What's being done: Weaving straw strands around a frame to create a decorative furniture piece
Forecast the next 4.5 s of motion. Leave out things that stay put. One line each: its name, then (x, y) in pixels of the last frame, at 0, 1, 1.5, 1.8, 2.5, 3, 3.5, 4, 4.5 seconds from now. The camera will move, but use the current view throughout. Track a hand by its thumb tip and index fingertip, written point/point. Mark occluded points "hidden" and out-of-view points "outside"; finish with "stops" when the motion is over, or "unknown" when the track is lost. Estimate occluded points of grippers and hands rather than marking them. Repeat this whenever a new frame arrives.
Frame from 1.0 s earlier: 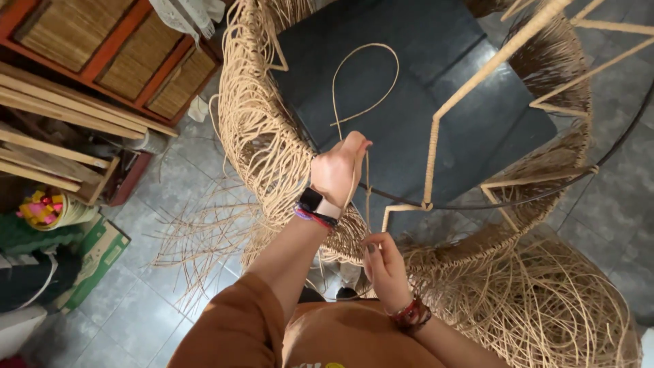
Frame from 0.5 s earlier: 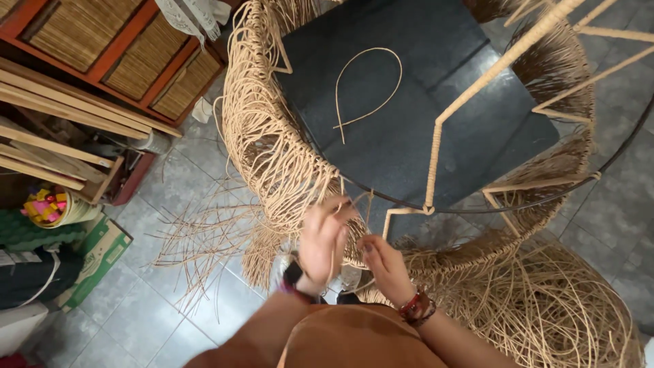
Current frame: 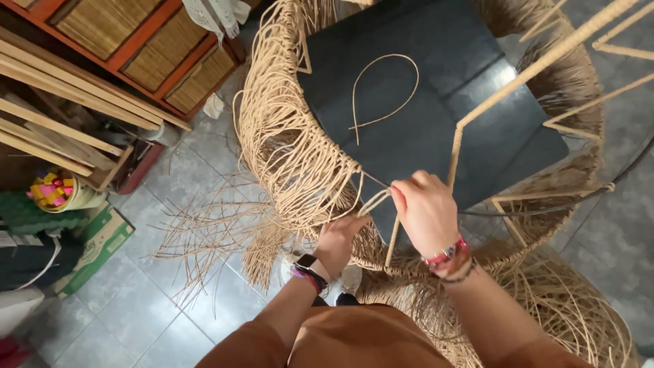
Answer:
left hand: (353, 232)/(369, 218) outside outside outside outside outside outside outside outside
right hand: (390, 188)/(393, 186) outside outside outside outside outside outside outside outside

